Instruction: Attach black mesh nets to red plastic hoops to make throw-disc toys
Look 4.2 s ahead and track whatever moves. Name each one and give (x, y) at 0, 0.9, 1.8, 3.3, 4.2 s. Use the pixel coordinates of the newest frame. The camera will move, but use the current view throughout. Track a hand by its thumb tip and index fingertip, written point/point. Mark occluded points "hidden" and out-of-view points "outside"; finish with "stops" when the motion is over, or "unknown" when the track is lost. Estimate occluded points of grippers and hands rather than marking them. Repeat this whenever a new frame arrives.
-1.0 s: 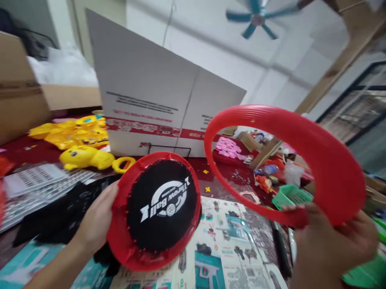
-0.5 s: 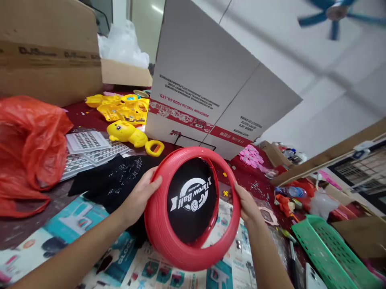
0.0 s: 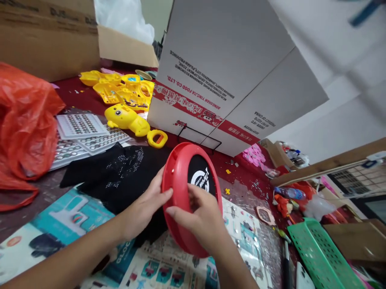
red plastic hoop: (195, 200) (198, 160) (175, 157) (172, 160) (171, 161)
red hoop with black mesh net: (187, 197) (177, 164) (165, 159) (161, 162) (158, 163)
left hand: (174, 185)/(173, 163) (183, 217)/(161, 160) (184, 220)/(153, 164) (182, 223)/(156, 170) (181, 222)/(152, 172)
right hand: (168, 209)/(174, 191) (188, 219)/(198, 188) (184, 205)/(183, 184) (180, 208)/(186, 183) (180, 207)/(182, 182)

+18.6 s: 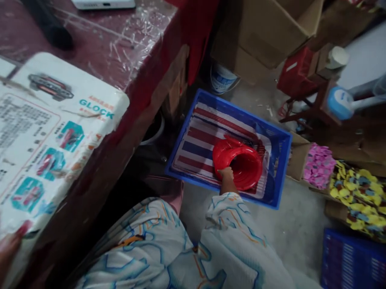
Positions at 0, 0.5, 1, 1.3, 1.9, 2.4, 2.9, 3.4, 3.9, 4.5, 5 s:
red plastic hoop with thin wire: (239, 166) (241, 151) hidden hidden hidden hidden hidden hidden hidden hidden hidden
right hand: (220, 168)/(224, 168) (221, 159)/(225, 156) unknown

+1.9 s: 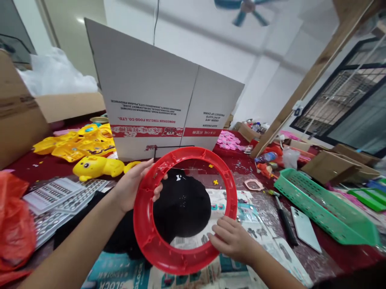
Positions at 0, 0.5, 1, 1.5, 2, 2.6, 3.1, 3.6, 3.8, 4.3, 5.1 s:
red plastic hoop with thin wire: (185, 210) (192, 195) (188, 195) (187, 204) (187, 204) (164, 134) (172, 149) (151, 173) (145, 165) (136, 153) (130, 157)
left hand: (156, 161)/(167, 168) (181, 164)/(184, 160) (183, 169)/(184, 154) (177, 184)/(183, 166) (181, 169)/(184, 160) (141, 156)/(160, 148) (180, 155)/(196, 174) (197, 193)/(209, 182) (194, 185)/(204, 176) (193, 179)/(198, 174) (182, 164)/(189, 167)
right hand: (213, 240)/(209, 238) (188, 181)/(186, 178) (194, 177)/(192, 178) (197, 187)/(192, 191) (195, 181)/(192, 186) (191, 178)/(189, 179) (204, 187)/(206, 191) (208, 182)/(207, 184) (210, 182)/(205, 181) (209, 184)/(216, 176) (199, 183)/(199, 166)

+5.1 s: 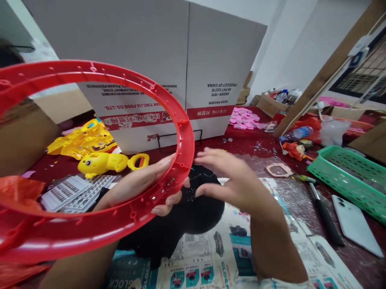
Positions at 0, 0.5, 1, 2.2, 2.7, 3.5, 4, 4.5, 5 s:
red plastic hoop with thin wire: (81, 159) (84, 166) (87, 174) (137, 224) (135, 223) (138, 225) (138, 222) (140, 219) (138, 222)
left hand: (174, 159)/(185, 161) (176, 159)/(185, 165) (186, 167)/(192, 167) (190, 229)/(205, 228) unknown
right hand: (200, 183)/(201, 159) (187, 184)/(187, 182) (193, 187)/(188, 192) (194, 228)/(193, 238) (193, 231)/(194, 240) (193, 230)/(192, 236) (194, 231)/(193, 233) (192, 236)/(195, 242) (196, 236)/(198, 237)

